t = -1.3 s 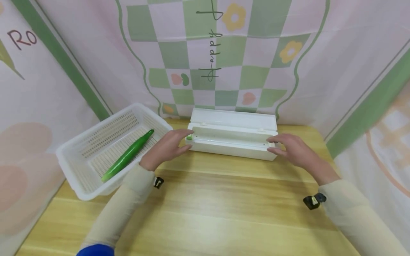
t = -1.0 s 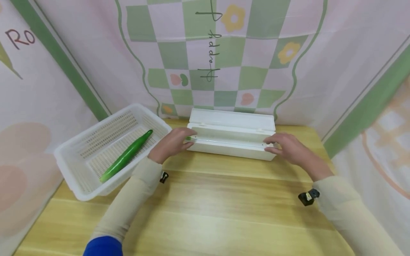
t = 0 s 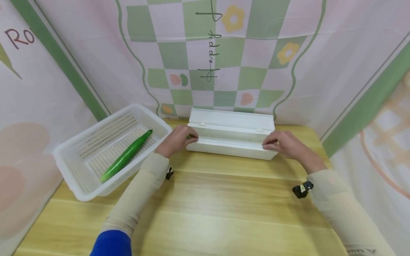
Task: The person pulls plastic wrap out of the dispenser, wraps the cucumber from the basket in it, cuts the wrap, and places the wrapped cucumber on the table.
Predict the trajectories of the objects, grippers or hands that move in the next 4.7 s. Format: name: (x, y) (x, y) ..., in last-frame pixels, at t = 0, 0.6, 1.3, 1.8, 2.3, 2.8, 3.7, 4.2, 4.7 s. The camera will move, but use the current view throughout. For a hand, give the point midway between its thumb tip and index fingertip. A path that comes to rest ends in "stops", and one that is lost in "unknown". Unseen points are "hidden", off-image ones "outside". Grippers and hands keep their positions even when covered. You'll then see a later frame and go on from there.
clear plastic wrap sheet: (229, 142) (230, 141) (231, 139) (231, 138) (231, 136) (232, 133) (234, 129) (236, 127) (238, 125)
left hand: (207, 140) (207, 138) (208, 136) (207, 134) (205, 130) (204, 125) (204, 118) (203, 114) (202, 111)
right hand: (271, 148) (273, 144) (273, 139) (274, 137) (277, 134) (280, 130) (288, 123) (295, 118) (301, 113)

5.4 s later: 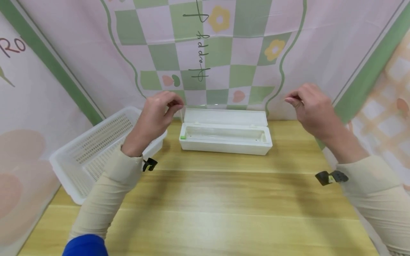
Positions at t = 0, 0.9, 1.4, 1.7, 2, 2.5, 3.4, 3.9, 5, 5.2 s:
clear plastic wrap sheet: (231, 121) (234, 123) (231, 153) (227, 172) (225, 181) stops
left hand: (191, 107) (188, 119) (183, 167) (181, 197) (183, 210) (194, 208) (190, 213) (190, 213) (168, 161) (160, 149)
right hand: (296, 98) (315, 102) (302, 158) (296, 192) (287, 211) (271, 219) (274, 224) (280, 230) (280, 145) (280, 143)

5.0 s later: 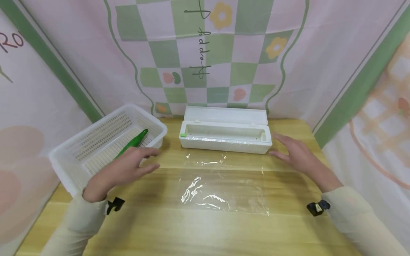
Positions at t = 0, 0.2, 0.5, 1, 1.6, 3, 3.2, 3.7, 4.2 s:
green cucumber: (131, 145) (131, 145) (131, 145) (131, 145) (122, 155) (114, 148) (112, 144) (113, 136) (115, 131)
left hand: (168, 159) (160, 147) (146, 135) (131, 137) (124, 161) (113, 153) (110, 149) (107, 143) (116, 138)

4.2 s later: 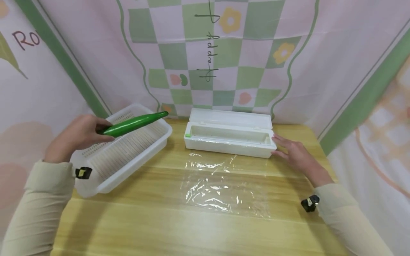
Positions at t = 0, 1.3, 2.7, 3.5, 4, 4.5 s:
green cucumber: (130, 125) (189, 147) (230, 182) (231, 191) (230, 191) (228, 189)
left hand: (123, 135) (181, 152) (219, 183) (221, 191) (220, 192) (212, 182)
right hand: (281, 145) (281, 145) (281, 145) (281, 145) (281, 147) (273, 163)

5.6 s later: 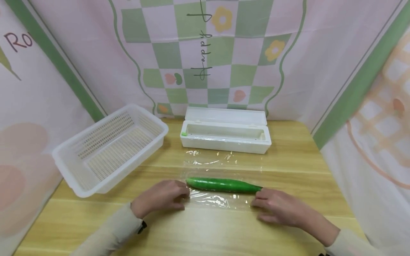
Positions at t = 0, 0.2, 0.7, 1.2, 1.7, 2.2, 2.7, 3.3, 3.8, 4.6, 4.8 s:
clear plastic wrap sheet: (223, 178) (223, 178) (223, 177) (223, 174) (223, 172) (223, 171) (224, 170) (224, 170) stops
left hand: (194, 204) (196, 203) (196, 199) (196, 193) (196, 187) (198, 182) (199, 175) (208, 177) (212, 180) stops
right hand: (262, 211) (261, 210) (264, 207) (263, 200) (264, 192) (264, 187) (264, 184) (263, 184) (262, 176) (252, 181) (253, 182)

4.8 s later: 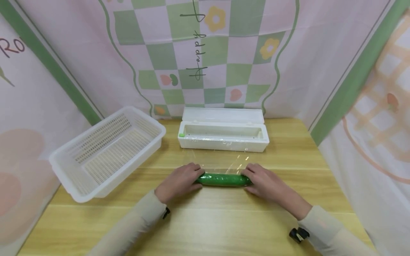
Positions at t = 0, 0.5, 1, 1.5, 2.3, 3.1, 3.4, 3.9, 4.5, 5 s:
green cucumber: (224, 180) (224, 180) (224, 178) (224, 177) (225, 175) (224, 173) (224, 171) (223, 169) (222, 167) (222, 164)
clear plastic wrap sheet: (223, 166) (224, 166) (224, 165) (224, 164) (224, 162) (224, 161) (224, 160) (223, 158) (222, 157) (223, 155)
left hand: (211, 180) (212, 180) (211, 178) (211, 177) (210, 173) (210, 169) (210, 169) (210, 171) (209, 165) (209, 164)
right hand: (252, 181) (252, 182) (251, 179) (251, 178) (253, 175) (253, 175) (253, 173) (253, 170) (253, 169) (245, 164)

